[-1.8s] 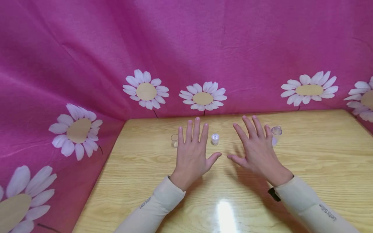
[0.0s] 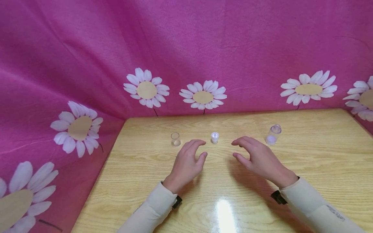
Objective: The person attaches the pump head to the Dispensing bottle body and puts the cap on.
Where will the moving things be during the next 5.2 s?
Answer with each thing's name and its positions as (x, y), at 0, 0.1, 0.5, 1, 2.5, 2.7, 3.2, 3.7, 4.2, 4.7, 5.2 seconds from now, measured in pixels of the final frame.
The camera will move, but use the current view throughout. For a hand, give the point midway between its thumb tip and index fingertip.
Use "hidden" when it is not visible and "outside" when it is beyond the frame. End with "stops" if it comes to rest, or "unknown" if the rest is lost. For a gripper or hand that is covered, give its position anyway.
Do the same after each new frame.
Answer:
clear plastic bottle body: (273, 135) (273, 135) (273, 135) (273, 135) (273, 135) (273, 135) (273, 135) (272, 134) (271, 134) (270, 131) (258, 137)
left hand: (208, 146) (208, 146) (207, 147) (206, 147) (206, 150) (206, 150) (206, 152) (204, 154) (204, 154) (204, 150) (206, 150)
right hand: (233, 148) (235, 148) (246, 150) (265, 149) (275, 133) (273, 132) (270, 131) (267, 133) (268, 131) (266, 129) (253, 134)

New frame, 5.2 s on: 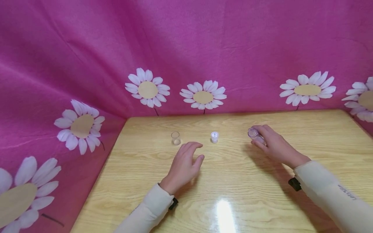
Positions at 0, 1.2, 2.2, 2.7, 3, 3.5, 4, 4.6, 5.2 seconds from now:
clear plastic bottle body: (256, 136) (238, 145) (234, 147) (234, 148) (234, 149) (234, 150) stops
left hand: (205, 149) (205, 147) (204, 147) (204, 145) (205, 142) (208, 136) (211, 133) (215, 134) (217, 135)
right hand: (252, 134) (236, 144) (233, 146) (232, 147) (233, 147) (233, 148) stops

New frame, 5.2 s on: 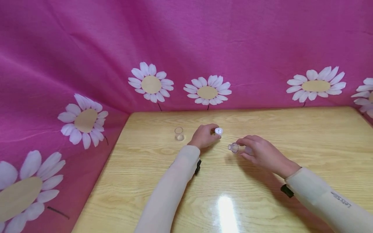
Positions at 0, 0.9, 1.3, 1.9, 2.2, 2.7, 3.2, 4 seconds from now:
clear plastic bottle body: (240, 149) (241, 148) (239, 147) (233, 144) (232, 142) (230, 143) stops
white pump head: (219, 131) (217, 131) (213, 131) (208, 135) (207, 139) (205, 143) (204, 142) (206, 139)
left hand: (221, 131) (220, 132) (215, 131) (211, 136) (211, 139) (209, 143) (207, 140) (209, 138)
right hand: (239, 147) (239, 147) (237, 146) (232, 143) (232, 141) (229, 141) stops

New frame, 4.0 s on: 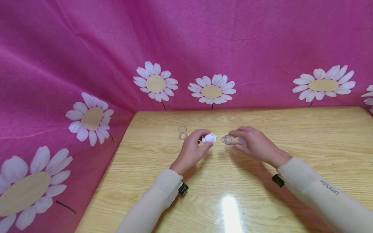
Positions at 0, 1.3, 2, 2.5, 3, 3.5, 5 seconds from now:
white pump head: (209, 138) (215, 141) (218, 142) stops
left hand: (213, 137) (220, 140) (222, 141) (221, 139) (223, 140) (220, 140) (220, 135)

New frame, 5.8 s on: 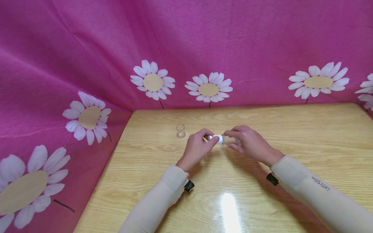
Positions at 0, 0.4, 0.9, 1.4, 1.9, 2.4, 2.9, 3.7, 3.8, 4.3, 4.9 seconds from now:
clear plastic bottle body: (230, 140) (230, 140) (229, 141) (229, 141) (229, 142) (229, 142) (229, 144) (229, 144) (228, 144) (228, 140) (217, 131)
white pump head: (217, 139) (216, 139) (217, 141) (216, 141) (215, 140) (216, 141) (216, 143) (216, 144) (215, 144) (217, 134) (211, 119)
left hand: (217, 137) (218, 138) (216, 140) (217, 140) (217, 135) (215, 139) (215, 141) (215, 144) (215, 143) (205, 137) (207, 139)
right hand: (226, 139) (226, 139) (226, 141) (226, 141) (225, 141) (226, 142) (225, 143) (225, 144) (224, 144) (226, 142) (215, 127)

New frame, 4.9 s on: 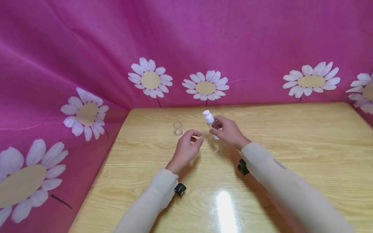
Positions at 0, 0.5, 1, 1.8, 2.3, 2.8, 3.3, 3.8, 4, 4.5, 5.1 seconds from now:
left hand: (204, 136) (205, 137) (208, 138) (196, 130) (178, 118) (179, 121) (185, 127) (185, 127) (185, 127) (184, 127) (187, 124)

